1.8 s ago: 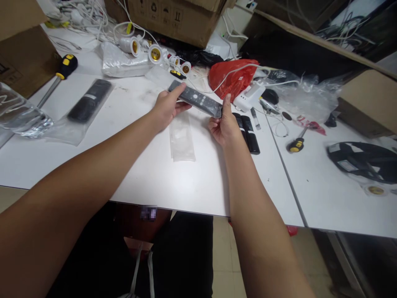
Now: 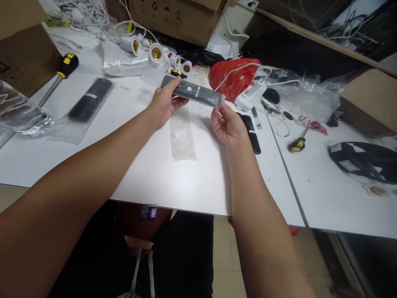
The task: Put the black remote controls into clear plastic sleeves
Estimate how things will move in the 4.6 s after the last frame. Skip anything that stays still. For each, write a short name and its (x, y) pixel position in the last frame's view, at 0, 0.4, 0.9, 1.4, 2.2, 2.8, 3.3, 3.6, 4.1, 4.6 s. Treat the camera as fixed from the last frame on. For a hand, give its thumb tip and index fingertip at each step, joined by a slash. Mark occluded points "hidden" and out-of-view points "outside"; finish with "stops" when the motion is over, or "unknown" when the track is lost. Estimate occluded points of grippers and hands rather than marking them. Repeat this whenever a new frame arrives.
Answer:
black remote control in clear sleeve: (192, 92) (192, 92) (188, 96) (179, 97) (171, 98) (174, 95) (186, 98) (185, 96) (189, 92) (195, 89)
left hand: (180, 75)/(176, 77) (179, 74)/(180, 81) (172, 77)/(186, 81) (173, 83)/(181, 82) (161, 79)/(162, 75) (170, 76)/(175, 74) (182, 78)/(190, 84) (178, 74)/(179, 92) (184, 81)/(180, 88) (187, 87)/(184, 94)
right hand: (219, 101)/(222, 102) (219, 102)/(224, 104) (211, 95)/(214, 97) (194, 102)/(196, 106) (179, 109)/(187, 108) (199, 95)/(193, 110) (190, 116)/(191, 120) (187, 117)/(188, 118) (188, 113)/(190, 115) (190, 108)/(191, 111)

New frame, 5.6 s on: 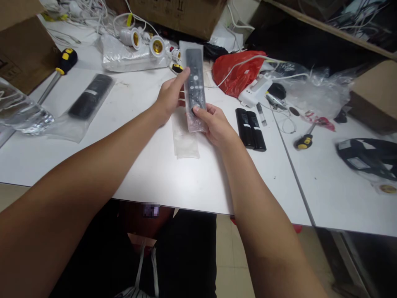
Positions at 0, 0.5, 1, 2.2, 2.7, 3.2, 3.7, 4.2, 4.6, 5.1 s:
black remote control in clear sleeve: (195, 83) (184, 77) (177, 86) (181, 92) (180, 92) (179, 90) (177, 91) (177, 92) (184, 89) (149, 92)
left hand: (190, 68)/(189, 86) (178, 62)/(180, 75) (179, 63)/(181, 75) (164, 68)/(167, 78) unknown
right hand: (191, 103)/(192, 108) (191, 105)/(197, 114) (189, 110)/(193, 116) (185, 120)/(190, 128) (183, 119)/(189, 126) (183, 120)/(188, 126) (182, 121)/(187, 126) (182, 120)/(187, 126) (186, 110)/(189, 118) (192, 108)/(191, 116)

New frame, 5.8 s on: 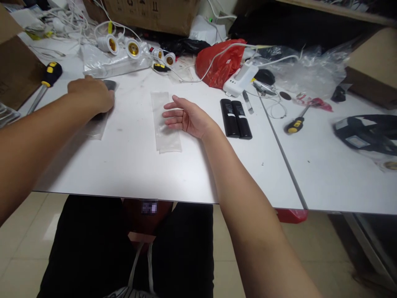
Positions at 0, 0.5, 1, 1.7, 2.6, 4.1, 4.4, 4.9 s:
black remote control in clear sleeve: (101, 99) (97, 97) (95, 98) (90, 103) (88, 99) stops
black remote control: (229, 118) (229, 118) (229, 118) (229, 118) (229, 118) (223, 111) (207, 103) (180, 102)
left hand: (121, 93)/(105, 87) (116, 91)/(95, 79) (115, 94)/(96, 77) (116, 98)/(88, 78) (160, 77)/(141, 88) (164, 83)/(147, 93) (164, 85)/(147, 93) (160, 90)/(149, 93)
right hand: (170, 91)/(169, 107) (167, 95)/(169, 106) (168, 98)/(169, 107) (167, 98)/(169, 106) (199, 83)/(198, 91) (219, 127)/(230, 109) (203, 116)/(203, 110) (177, 121)/(183, 115)

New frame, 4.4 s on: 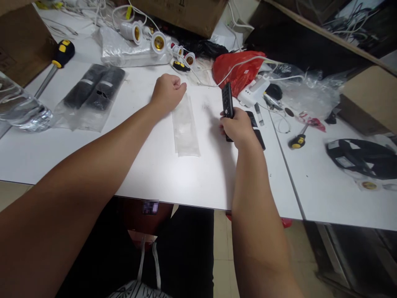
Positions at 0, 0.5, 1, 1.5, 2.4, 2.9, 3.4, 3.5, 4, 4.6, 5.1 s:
black remote control: (228, 111) (204, 107) (202, 121) (182, 131) (219, 96) (221, 94) (225, 92) (232, 98) (228, 106) (223, 107) (223, 107)
clear plastic sleeve: (185, 127) (185, 127) (188, 129) (186, 120) (183, 90) (185, 92) (180, 88) stops
left hand: (188, 87)/(171, 93) (181, 91)/(172, 93) (183, 90)/(171, 93) (186, 89)/(172, 92) (202, 115)/(204, 112) (201, 118)/(207, 113) (197, 112)/(200, 112) (197, 111)/(200, 111) (198, 111)/(200, 110) (197, 104)/(198, 106) (194, 110)/(196, 108)
right hand: (220, 123)/(220, 117) (196, 125)/(203, 121) (195, 150)/(201, 137) (193, 151)/(190, 145) (209, 119)/(214, 114) (210, 116)/(214, 112) (207, 109)/(214, 107) (208, 107)/(215, 105) (207, 107)/(214, 107) (204, 109)/(210, 107) (205, 106)/(211, 106)

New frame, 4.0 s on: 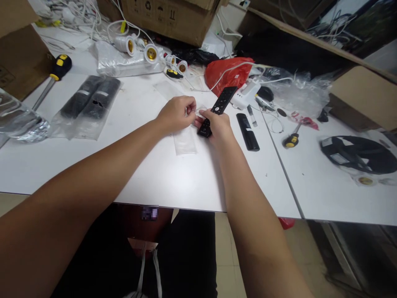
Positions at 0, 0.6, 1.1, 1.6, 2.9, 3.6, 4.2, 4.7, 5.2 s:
black remote control: (217, 110) (213, 111) (213, 111) (209, 115) (211, 134) (211, 133) (212, 130) stops
clear plastic sleeve: (172, 94) (172, 93) (172, 94) (173, 90) (175, 90) (176, 91) (177, 89) (179, 88) (183, 89)
right hand: (200, 111)/(207, 110) (197, 114)/(203, 111) (198, 110)/(204, 110) (199, 102)/(202, 110) (201, 124)/(199, 111) (201, 122)/(197, 113) (200, 117)/(202, 112) (198, 116)/(207, 114) (199, 113)/(210, 115)

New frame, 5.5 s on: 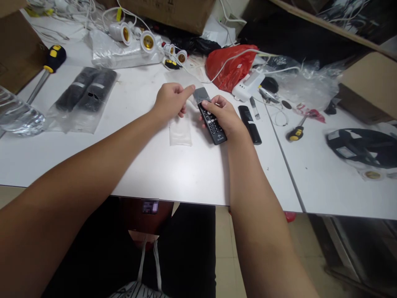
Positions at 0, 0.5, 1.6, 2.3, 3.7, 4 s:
black remote control: (210, 116) (206, 116) (203, 109) (202, 112) (202, 101) (196, 95)
clear plastic sleeve: (187, 76) (181, 73) (181, 66) (176, 70) (173, 73) (172, 77)
left hand: (198, 88)/(188, 98) (200, 88)/(193, 91) (192, 85)/(189, 79) (192, 87)/(190, 74) (188, 75)/(186, 78) (184, 76)/(180, 75)
right hand: (200, 103)/(211, 104) (195, 105)/(203, 102) (199, 110)/(205, 105) (198, 109)/(200, 105) (210, 103)/(207, 100) (208, 96)/(209, 99)

